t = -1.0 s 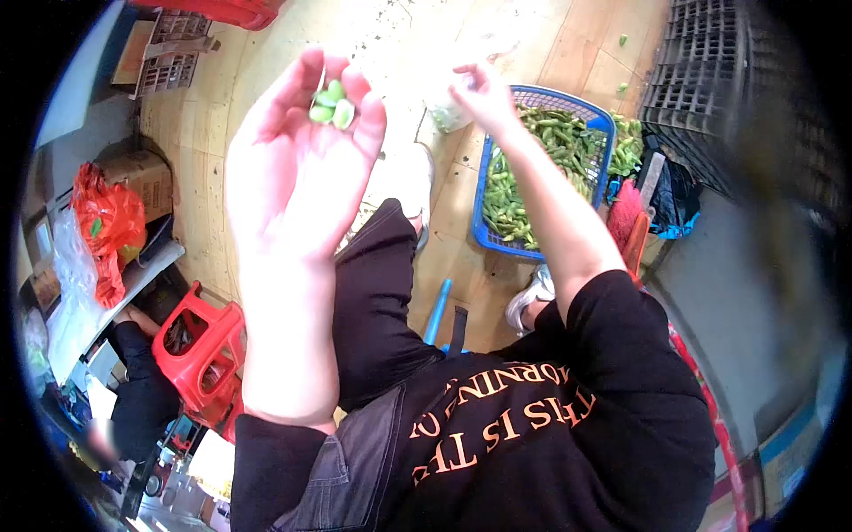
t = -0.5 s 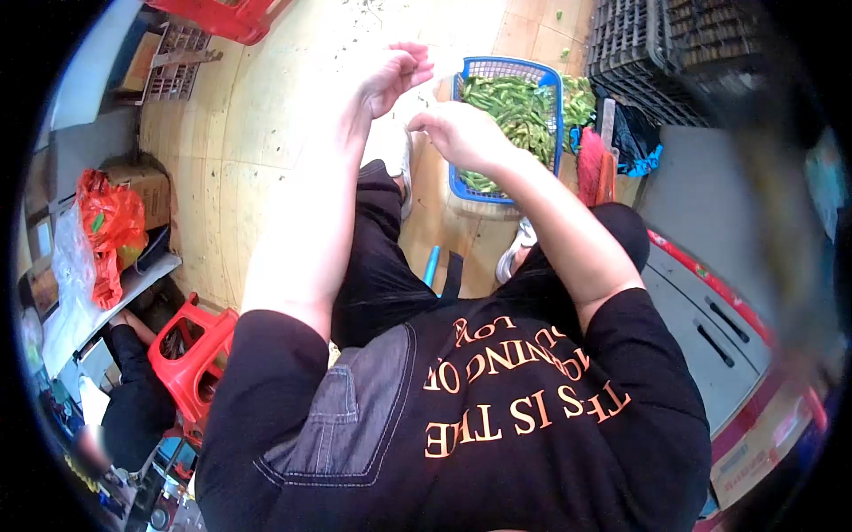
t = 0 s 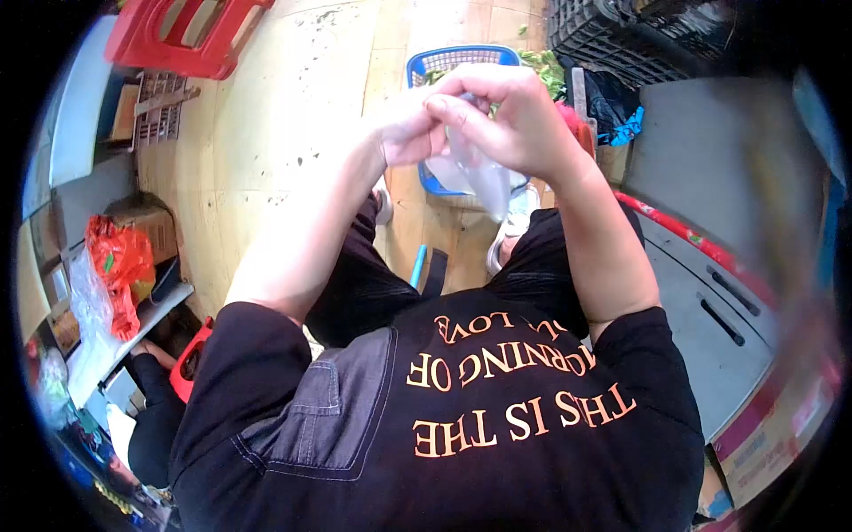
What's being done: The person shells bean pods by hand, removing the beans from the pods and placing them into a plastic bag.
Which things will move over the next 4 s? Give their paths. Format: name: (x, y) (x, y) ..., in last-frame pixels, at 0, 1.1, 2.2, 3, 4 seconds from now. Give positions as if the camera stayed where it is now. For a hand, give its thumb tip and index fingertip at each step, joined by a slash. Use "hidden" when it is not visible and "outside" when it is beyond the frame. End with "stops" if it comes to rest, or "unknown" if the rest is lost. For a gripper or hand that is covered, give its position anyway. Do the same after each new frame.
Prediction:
clear plastic bag: (475, 166) (419, 82) (390, 94) hidden hidden
left hand: (469, 88)/(481, 97) (363, 39)/(357, 40) (407, 41)/(396, 23) (353, 42)/(351, 37) (342, 70)/(341, 73)
right hand: (442, 108)/(436, 102) (381, 140)/(387, 135) (394, 135)/(392, 131) (445, 126)/(438, 124) (473, 160)/(472, 156)

